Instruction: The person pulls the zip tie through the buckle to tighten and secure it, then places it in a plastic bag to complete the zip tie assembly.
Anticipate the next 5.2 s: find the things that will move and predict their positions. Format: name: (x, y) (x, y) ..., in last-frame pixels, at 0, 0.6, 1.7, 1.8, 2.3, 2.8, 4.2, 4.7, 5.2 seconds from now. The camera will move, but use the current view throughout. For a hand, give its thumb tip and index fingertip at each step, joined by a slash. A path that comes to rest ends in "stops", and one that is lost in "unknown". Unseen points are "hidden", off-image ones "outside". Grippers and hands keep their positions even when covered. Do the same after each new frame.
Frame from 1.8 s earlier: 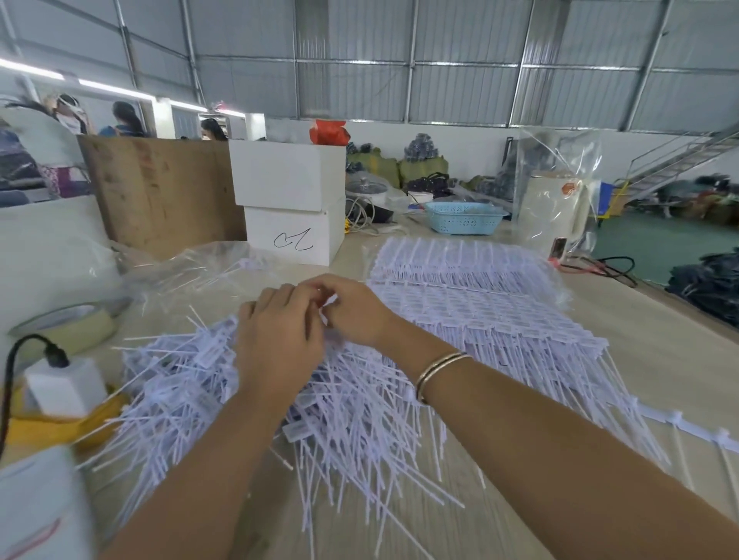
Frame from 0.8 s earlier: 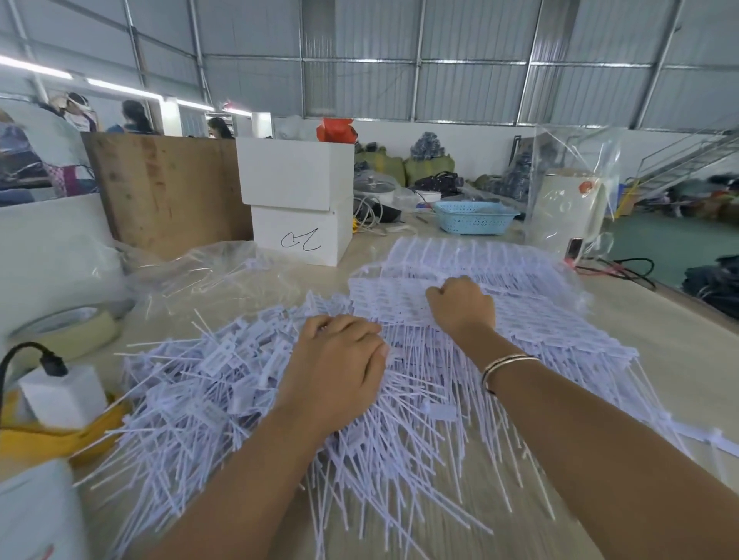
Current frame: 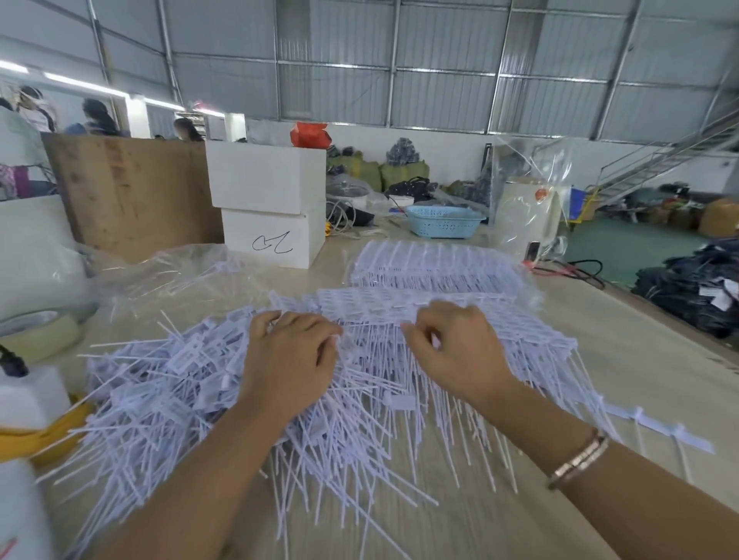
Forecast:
strip of white zip ties: (445, 321) (425, 318) (452, 320) (453, 319) (439, 306) (450, 308) (451, 304) (443, 291) (447, 294)
left hand: (328, 340)/(337, 340) (326, 337)/(334, 340) (346, 324)/(344, 349) (347, 323)/(351, 351) (342, 306)/(357, 331) (337, 296)/(364, 320) (361, 318)/(352, 353) (351, 304)/(354, 343) (344, 293)/(354, 330)
right hand: (402, 319)/(431, 349) (352, 312)/(354, 301) (367, 333)/(359, 336) (366, 335)/(361, 338) (359, 326)/(366, 333) (374, 308)/(370, 310) (366, 336)/(369, 333) (365, 319)/(375, 327) (367, 304)/(378, 315)

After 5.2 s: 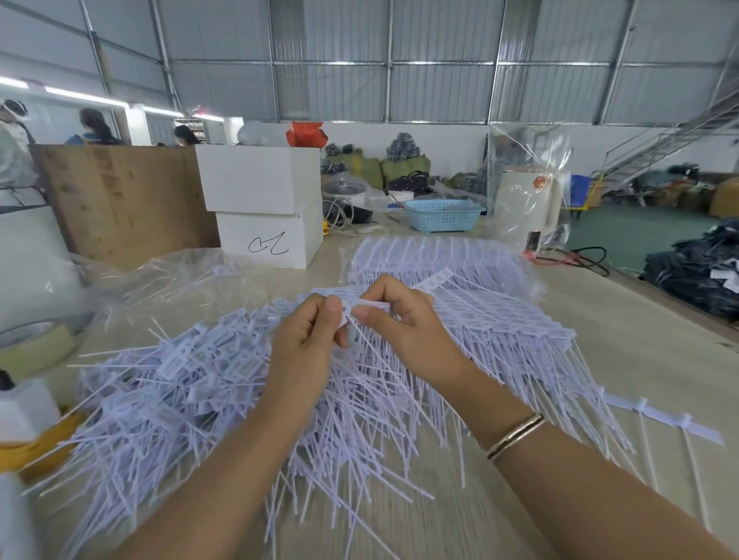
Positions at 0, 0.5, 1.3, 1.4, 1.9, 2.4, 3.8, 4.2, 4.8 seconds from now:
strip of white zip ties: (430, 289) (419, 298) (418, 312) (418, 312) (417, 296) (407, 278) (436, 250) (429, 254) (424, 263)
white zip tie with tag: (345, 318) (300, 325) hidden hidden hidden hidden hidden hidden hidden
left hand: (329, 292)/(341, 330) (318, 324)/(288, 333) (360, 316)/(358, 348) (350, 314)/(355, 346) (321, 291)/(310, 326) (373, 318)/(365, 340) (313, 279)/(299, 319) (326, 294)/(308, 294) (353, 293)/(349, 319)
right hand: (353, 303)/(364, 314) (374, 322)/(344, 301) (361, 329)/(360, 327) (359, 328)/(365, 327) (361, 292)/(358, 293) (356, 344)/(330, 273) (356, 282)/(363, 282) (373, 301)/(336, 269) (355, 293)/(356, 299)

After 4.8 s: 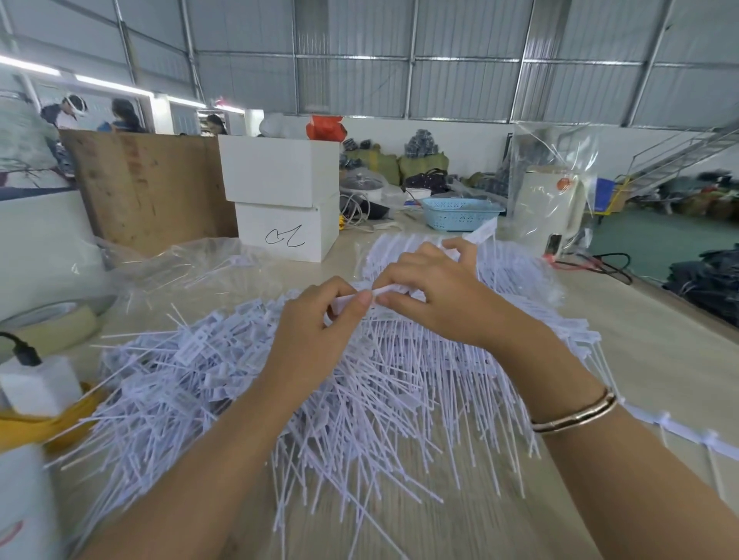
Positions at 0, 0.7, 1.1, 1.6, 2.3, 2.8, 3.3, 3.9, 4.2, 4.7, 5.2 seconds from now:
strip of white zip ties: (445, 261) (441, 271) (443, 271) (418, 279) (422, 279) (418, 276) (396, 285) (402, 292) (410, 285) (402, 277) (389, 287)
white zip tie with tag: (350, 303) (318, 298) hidden hidden hidden hidden hidden hidden hidden hidden hidden
white zip tie with tag: hidden hidden hidden (343, 295) (358, 293) (309, 310) hidden hidden hidden hidden hidden
white zip tie with tag: hidden hidden hidden hidden hidden hidden (353, 292) (348, 302) (341, 286) (310, 312) hidden
left hand: (371, 288)/(365, 314) (308, 268)/(310, 304) (347, 284)/(332, 282) (355, 282)/(353, 298) (347, 267)/(359, 301) (326, 295)/(308, 314) (370, 285)/(366, 296) (369, 286)/(355, 311) (329, 263)/(343, 295) (324, 296)/(303, 326) (366, 287)/(354, 298)
right hand: (372, 288)/(373, 295) (379, 268)/(373, 269) (405, 284)/(373, 281) (378, 280)/(378, 276) (361, 271)/(363, 280) (394, 280)/(377, 264) (374, 285)/(353, 261) (362, 288)/(366, 296) (365, 271)/(359, 279) (403, 284)/(377, 257) (386, 280)/(359, 264)

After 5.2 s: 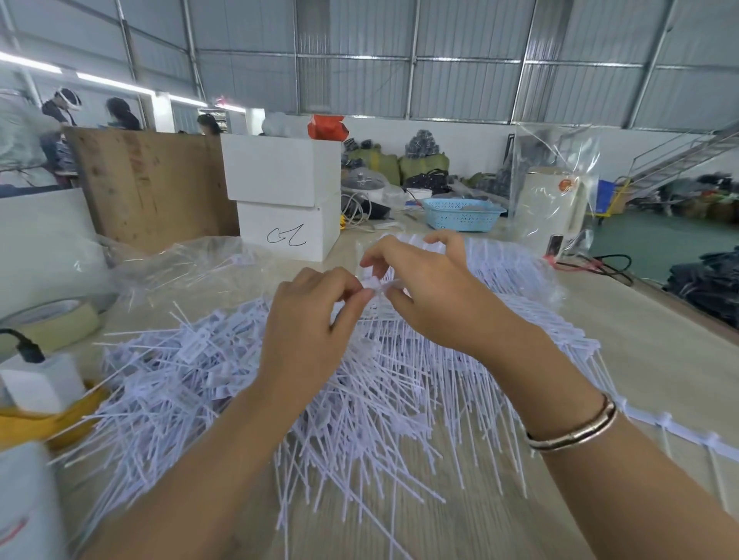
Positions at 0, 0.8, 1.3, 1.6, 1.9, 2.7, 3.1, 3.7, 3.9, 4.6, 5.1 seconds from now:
strip of white zip ties: (393, 286) (397, 290) (401, 292) (401, 276) (398, 278) (375, 305) (373, 290) (399, 274) (401, 263) (325, 293) hidden
white zip tie with tag: hidden (354, 295) (352, 292) (310, 296) hidden hidden hidden hidden hidden hidden hidden
white zip tie with tag: hidden hidden hidden hidden hidden (343, 310) (347, 296) (314, 292) (274, 283) hidden hidden
left hand: (371, 287)/(358, 297) (356, 270)/(362, 302) (336, 263)/(355, 303) (303, 261)/(303, 303) (325, 297)/(299, 294) (365, 297)/(349, 313) (361, 278)/(360, 308) (317, 264)/(323, 296) (286, 256)/(290, 295) (295, 293)/(278, 293) (319, 286)/(337, 294)
right hand: (389, 279)/(363, 264) (366, 280)/(377, 295) (362, 280)/(371, 298) (375, 265)/(364, 258) (401, 285)/(368, 250) (366, 296)/(364, 299) (364, 281)/(366, 297) (383, 260)/(370, 263) (411, 255)/(372, 237) (327, 287)/(321, 277) (360, 272)/(346, 270)

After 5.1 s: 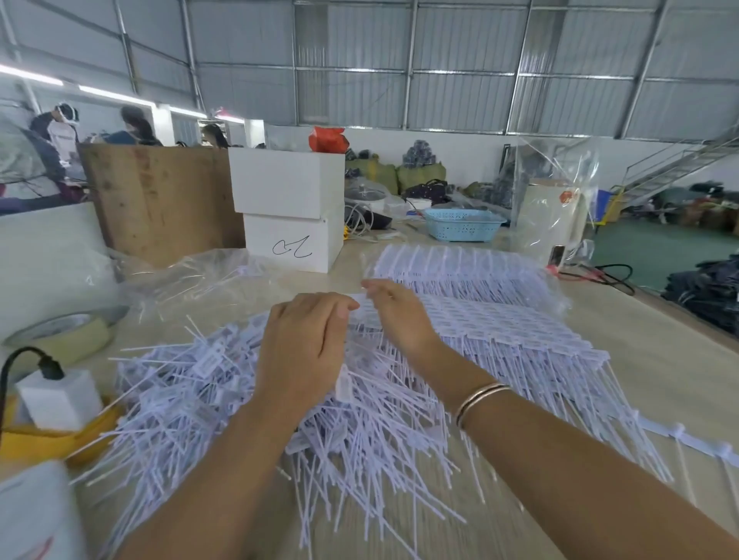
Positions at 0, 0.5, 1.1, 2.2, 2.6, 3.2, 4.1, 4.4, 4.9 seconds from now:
strip of white zip ties: (491, 344) (482, 344) (489, 314) (534, 309) (553, 318) (537, 294) (537, 292) (519, 291) (514, 291)
white zip tie with tag: hidden hidden hidden (343, 303) (358, 314) (318, 293) hidden hidden hidden
left hand: (337, 301)/(353, 308) (352, 324)/(357, 346) (338, 313)/(360, 341) (356, 285)/(360, 319) (377, 301)/(371, 337) (306, 275)/(325, 307) (377, 302)/(379, 339) (380, 300)/(382, 343) (362, 296)/(380, 347)
right hand: (372, 286)/(358, 283) (400, 328)/(404, 313) (414, 274)/(423, 287) (383, 297)/(410, 292) (386, 306)/(414, 323) (398, 281)/(411, 300) (402, 292)/(404, 297) (383, 307)/(388, 319) (376, 306)/(381, 316)

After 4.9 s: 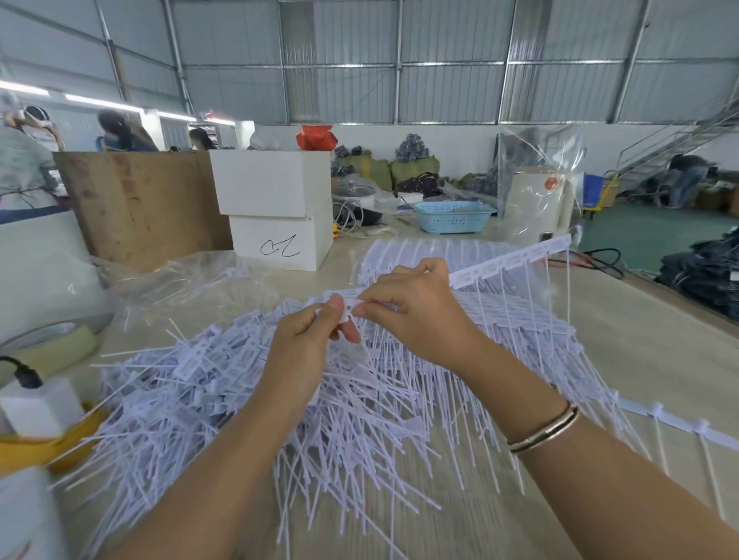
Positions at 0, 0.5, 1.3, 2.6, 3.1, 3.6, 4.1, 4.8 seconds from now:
strip of white zip ties: (473, 278) (461, 279) (468, 278) (449, 271) (457, 262) (448, 258) (461, 282) (447, 277)
white zip tie with tag: (344, 316) (302, 315) hidden hidden hidden hidden hidden hidden
left hand: (335, 291)/(355, 340) (326, 296)/(304, 303) (365, 307)/(362, 329) (372, 312)/(368, 320) (369, 310)/(355, 337) (338, 287)/(356, 322) (333, 305)/(294, 334) (350, 296)/(346, 310)
right hand: (350, 300)/(356, 311) (352, 301)/(354, 273) (367, 310)/(378, 312) (366, 319)/(341, 280) (367, 313)/(376, 318) (357, 297)/(365, 308) (359, 295)/(356, 298) (373, 289)/(375, 292)

